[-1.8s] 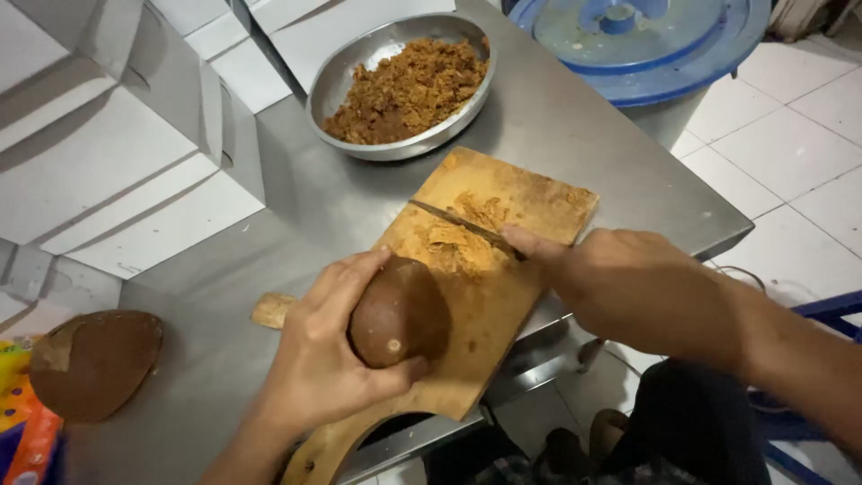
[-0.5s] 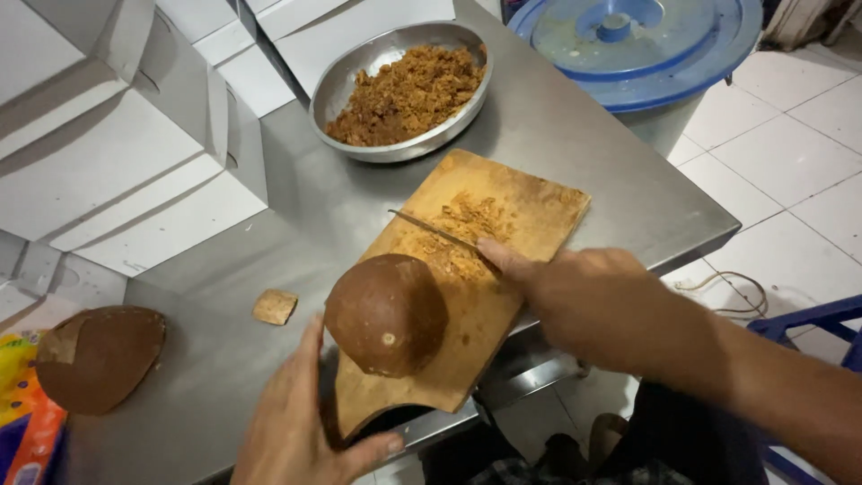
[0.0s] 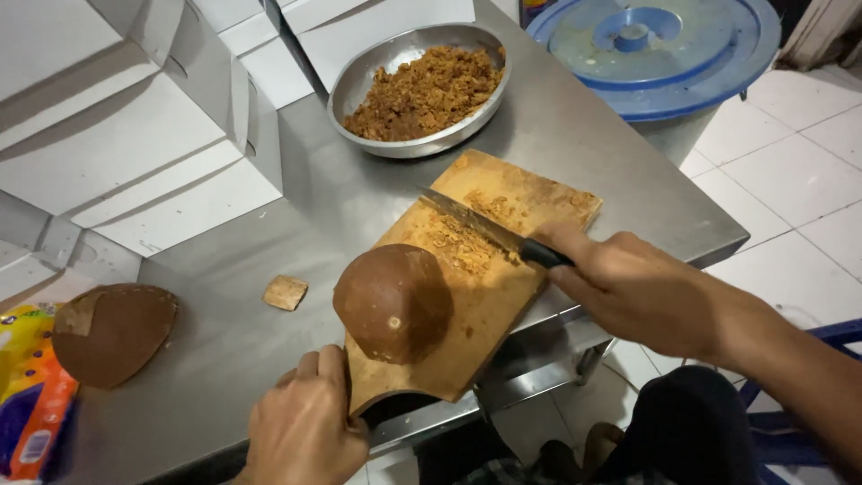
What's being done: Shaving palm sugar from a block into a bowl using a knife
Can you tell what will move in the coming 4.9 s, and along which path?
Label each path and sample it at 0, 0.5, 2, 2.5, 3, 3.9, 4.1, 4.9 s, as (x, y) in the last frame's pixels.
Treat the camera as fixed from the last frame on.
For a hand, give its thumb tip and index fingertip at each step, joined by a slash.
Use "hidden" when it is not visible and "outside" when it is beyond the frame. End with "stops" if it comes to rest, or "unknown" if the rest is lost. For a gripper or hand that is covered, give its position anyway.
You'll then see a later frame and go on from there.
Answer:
black-handled kitchen knife: (501, 236) (460, 245) (424, 95) (463, 107) (480, 123) (513, 137) (502, 127) (502, 104)
wooden cutting board: (461, 283) (430, 284) (358, 200) (392, 253) (420, 298) (425, 291) (428, 293) (434, 280)
dome-shaped palm sugar block with a pale spot: (392, 303) (355, 318) (295, 232) (328, 278) (357, 319) (359, 311) (362, 317) (364, 317)
left hand: (351, 421)/(336, 381) (314, 457)/(302, 405) (255, 355)/(245, 320) unknown
right hand: (552, 271)/(537, 275) (526, 280)/(535, 305) (457, 111)/(477, 120) (484, 121)/(493, 139) (506, 133)/(526, 152) (548, 150)/(572, 174) (546, 137)/(544, 153) (529, 118)/(540, 147)

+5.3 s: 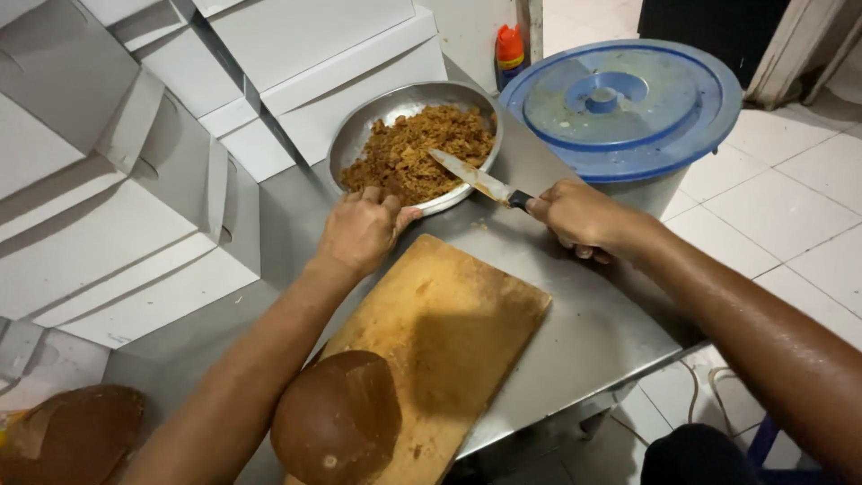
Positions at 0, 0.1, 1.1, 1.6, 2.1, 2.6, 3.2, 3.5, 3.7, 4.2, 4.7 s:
black-handled kitchen knife: (494, 189) (503, 193) (577, 169) (579, 171) (584, 167) (591, 166) (501, 288) (485, 309) (484, 306) (438, 312) (443, 329)
dome-shaped palm sugar block with a pale spot: (335, 418) (335, 418) (335, 418) (335, 418) (335, 418) (335, 418) (345, 409) (347, 399) (377, 371) (385, 358) (385, 358)
left hand: (418, 214)/(390, 213) (419, 214)/(391, 215) (466, 225)/(458, 221) (434, 184)/(432, 182) (389, 248)/(381, 244) (319, 193)/(328, 182) outside/(345, 342) (361, 456)/(345, 343) (380, 426)/(370, 313) (412, 242)/(412, 200) (446, 255)/(460, 231)
right hand: (534, 208)/(547, 237) (548, 212)/(560, 243) (621, 208)/(624, 250) (623, 211)/(633, 253) (630, 213)/(640, 255) (635, 214)/(635, 241) (565, 328)/(593, 346) (544, 348)/(568, 344) (542, 351)/(563, 348) (520, 418)/(471, 321) (514, 436)/(464, 335)

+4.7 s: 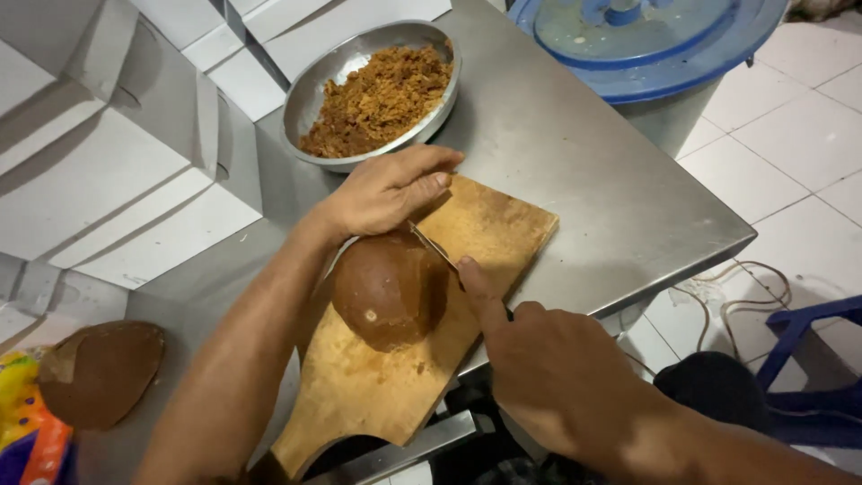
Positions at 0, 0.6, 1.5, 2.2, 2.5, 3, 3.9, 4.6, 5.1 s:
black-handled kitchen knife: (444, 257) (430, 249) (446, 258) (430, 257) (454, 266) (422, 253) (449, 269) (436, 250) (452, 261)
left hand: (446, 181)/(462, 157) (425, 181)/(446, 144) (424, 160)/(484, 182) (388, 174)/(433, 160) (405, 181)/(452, 187) (327, 215)/(386, 185) (353, 195)/(422, 212) (324, 192)/(403, 178) (359, 190)/(421, 210)
right hand: (517, 358)/(467, 263) (508, 360)/(460, 253) (513, 378)/(471, 270) (497, 379)/(456, 257) (510, 379)/(469, 270) (485, 382)/(449, 259) (512, 382)/(471, 272) (512, 354)/(465, 250) (526, 350)/(467, 262)

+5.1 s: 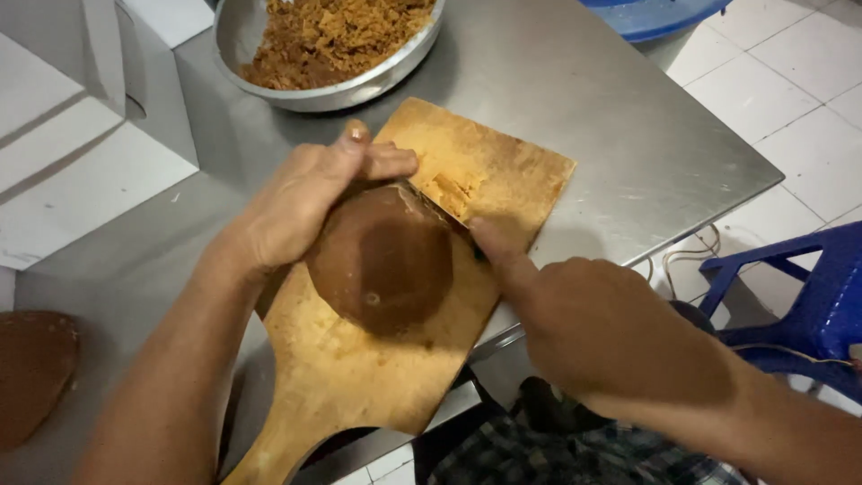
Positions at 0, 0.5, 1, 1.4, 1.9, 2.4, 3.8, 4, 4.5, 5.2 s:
black-handled kitchen knife: (455, 224) (428, 212) (435, 208) (441, 219) (444, 226) (452, 244) (424, 231) (430, 231) (426, 230) (445, 241)
left hand: (352, 131)/(415, 162) (347, 168)/(381, 167) (350, 144)/(391, 137) (360, 163)/(397, 183) (370, 173)/(411, 152) (396, 150)/(428, 195) (332, 120)/(430, 151) (323, 118)/(429, 161) (341, 231)/(374, 144) (341, 176)/(407, 189)
right hand: (548, 323)/(471, 225) (528, 331)/(451, 210) (515, 302)/(458, 204) (527, 327)/(457, 220) (518, 358)/(468, 227) (540, 359)/(473, 246) (522, 328)/(448, 225) (528, 327)/(446, 231) (513, 341)/(445, 223) (542, 358)/(464, 244)

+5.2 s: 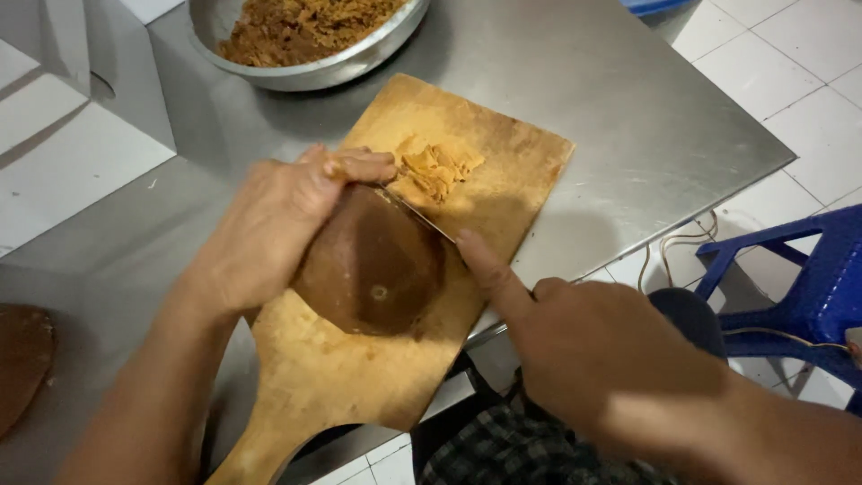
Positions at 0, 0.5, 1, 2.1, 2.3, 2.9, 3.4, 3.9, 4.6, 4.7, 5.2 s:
black-handled kitchen knife: (438, 229) (404, 220) (423, 225) (441, 230) (446, 223) (424, 176) (419, 195) (426, 171) (455, 152) (444, 150) (443, 150)
dome-shaped palm sugar block with a pale spot: (370, 260) (370, 260) (370, 260) (374, 267) (375, 249) (350, 259) (345, 257) (339, 273) (334, 280) stops
left hand: (321, 159)/(396, 174) (278, 201)/(339, 123) (301, 200)/(366, 165) (367, 223)/(371, 157) (406, 308)/(370, 155) (362, 320)/(345, 180) (360, 318)/(342, 177) (346, 239)/(342, 195) (317, 202)/(327, 193) (319, 204)/(329, 203) (318, 203)/(334, 189)
right hand: (539, 351)/(458, 231) (480, 328)/(428, 217) (505, 340)/(451, 215) (499, 291)/(452, 220) (503, 268)/(454, 221) (515, 273)/(446, 187) (520, 275)/(447, 192) (521, 260)/(459, 180) (514, 201)/(468, 130) (524, 212)/(470, 134) (517, 219)/(467, 146)

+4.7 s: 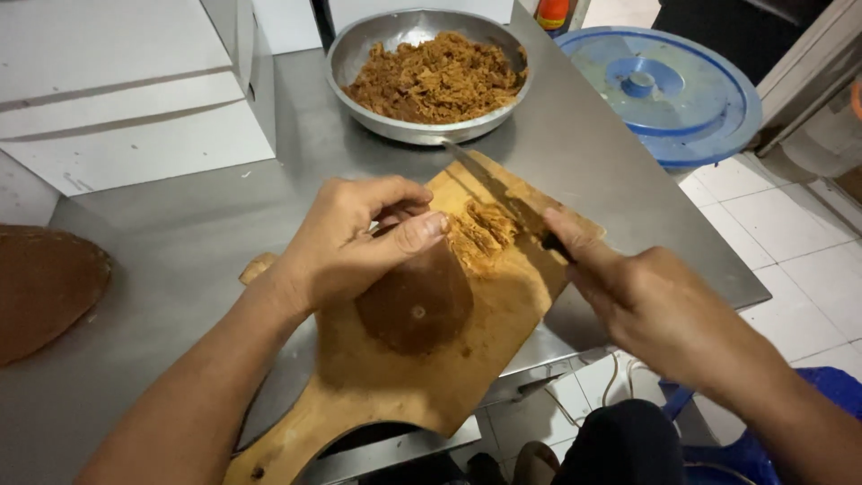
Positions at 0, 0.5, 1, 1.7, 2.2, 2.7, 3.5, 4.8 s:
black-handled kitchen knife: (523, 216) (521, 216) (515, 217) (494, 233) (487, 239) (487, 233) (504, 229) (520, 219)
left hand: (440, 223)/(435, 227) (439, 223)/(436, 219) (436, 218)/(437, 224) (435, 213)/(429, 240) (435, 210)/(417, 245) stops
right hand: (576, 278)/(544, 210) (570, 282)/(538, 218) (560, 281)/(535, 221) (544, 314)/(511, 241) (538, 323)/(503, 243) (537, 295)/(506, 232) (558, 318)/(518, 234) (556, 275)/(534, 216)

